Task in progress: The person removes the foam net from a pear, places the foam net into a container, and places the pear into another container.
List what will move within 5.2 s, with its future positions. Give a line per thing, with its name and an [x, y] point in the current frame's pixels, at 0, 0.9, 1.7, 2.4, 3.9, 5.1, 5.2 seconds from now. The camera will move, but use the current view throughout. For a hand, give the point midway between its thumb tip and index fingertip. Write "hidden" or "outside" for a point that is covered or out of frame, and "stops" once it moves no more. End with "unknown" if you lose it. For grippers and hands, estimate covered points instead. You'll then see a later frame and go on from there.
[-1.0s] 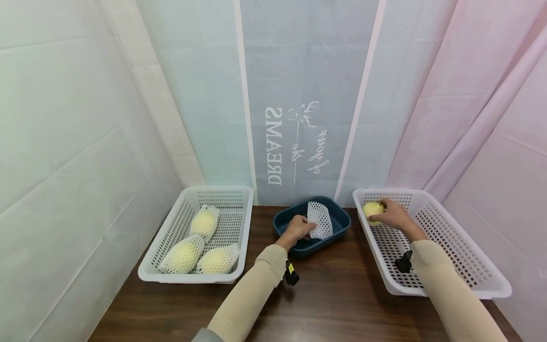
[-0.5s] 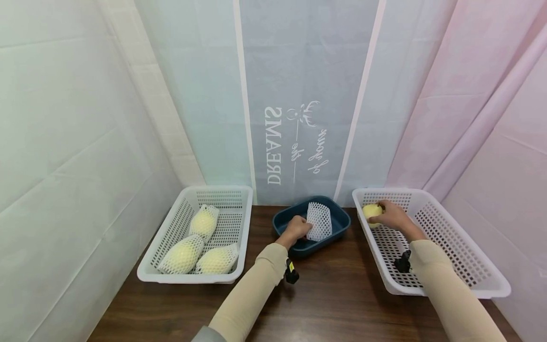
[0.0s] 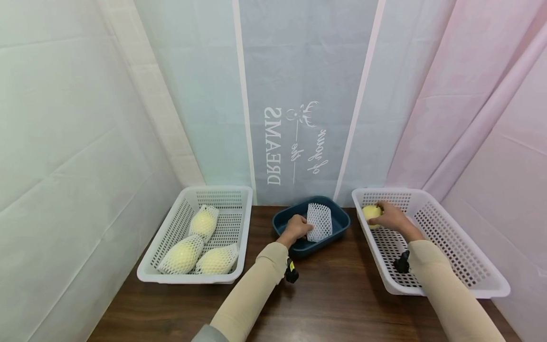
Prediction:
left hand: [313, 230] [311, 232] [310, 228] [309, 216] [306, 219] [292, 215] [291, 214]
right hand: [380, 214] [379, 215] [383, 206] [381, 202] [351, 209] [309, 219] [305, 220]

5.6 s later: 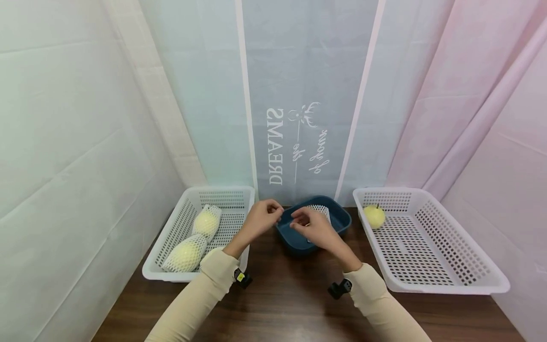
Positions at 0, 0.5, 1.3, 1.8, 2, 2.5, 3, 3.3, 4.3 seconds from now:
left hand: [287, 212] [277, 209] [262, 205] [253, 204] [250, 203] [244, 199] [236, 196] [232, 197] [216, 206]
right hand: [296, 223] [283, 226] [268, 229] [262, 227] [260, 226] [258, 226] [256, 224] [255, 224] [252, 226]

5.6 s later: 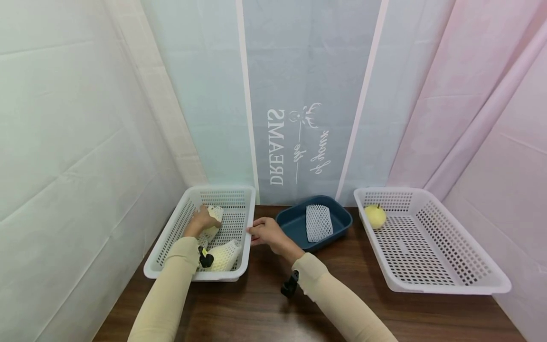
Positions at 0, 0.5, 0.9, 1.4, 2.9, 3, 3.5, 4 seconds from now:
yellow pear: [209, 222] [211, 222] [212, 221] [215, 219] [222, 212] [222, 211] [226, 209] [232, 204]
white foam net: [213, 218] [214, 218] [215, 217] [217, 217] [223, 212] [224, 211] [228, 209] [234, 205]
left hand: [213, 217] [212, 218] [213, 219] [215, 217] [224, 210] [225, 210] [229, 209] [234, 203]

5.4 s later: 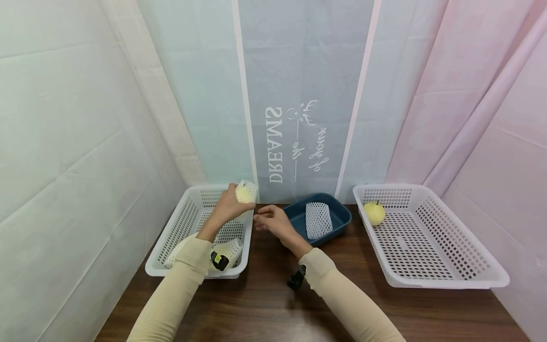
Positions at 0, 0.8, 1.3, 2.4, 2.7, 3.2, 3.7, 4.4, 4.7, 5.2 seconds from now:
yellow pear: [244, 196] [250, 198] [255, 200] [266, 205] [269, 207] [274, 210] [282, 215] [290, 222] [293, 226] [294, 233]
white foam net: [245, 196] [253, 199] [257, 201] [269, 205] [271, 207] [276, 210] [283, 214] [292, 222] [294, 225] [295, 231]
left hand: [249, 197] [259, 196] [262, 198] [273, 203] [275, 205] [281, 208] [287, 213] [296, 221] [299, 226] [300, 232]
right hand: [260, 215] [264, 207] [268, 208] [280, 211] [284, 212] [290, 216] [298, 221] [307, 227] [309, 230] [311, 238]

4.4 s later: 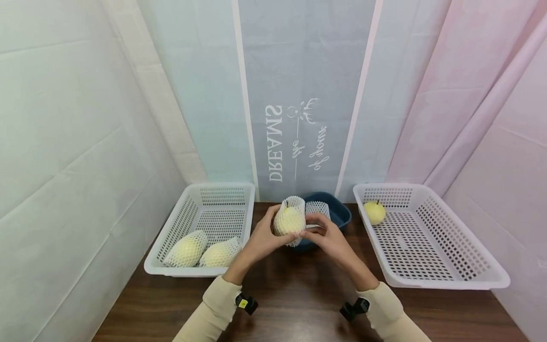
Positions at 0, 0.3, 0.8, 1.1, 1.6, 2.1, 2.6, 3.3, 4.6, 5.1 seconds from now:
yellow pear: [290, 221] [292, 225] [294, 232] [294, 235] [294, 240] [294, 245] [295, 253] [298, 260] [298, 266] [298, 266]
white foam net: [291, 220] [293, 224] [294, 230] [295, 233] [295, 238] [295, 243] [296, 250] [299, 257] [299, 265] [299, 265]
left hand: [296, 220] [298, 225] [299, 231] [299, 235] [299, 240] [300, 246] [301, 253] [304, 260] unknown
right hand: [306, 226] [308, 229] [310, 237] [311, 240] [311, 245] [312, 250] [312, 256] [313, 263] [312, 270] [311, 263]

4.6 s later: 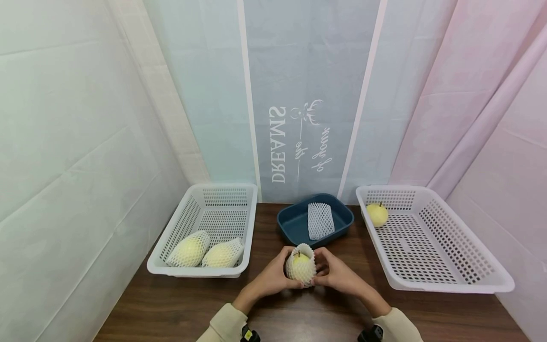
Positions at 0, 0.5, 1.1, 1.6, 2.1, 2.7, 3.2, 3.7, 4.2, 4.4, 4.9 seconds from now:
right hand: [315, 272] [314, 265] [313, 248] [306, 256] [306, 265] [304, 269] [305, 272] [305, 272] [305, 272] [304, 272] [304, 268]

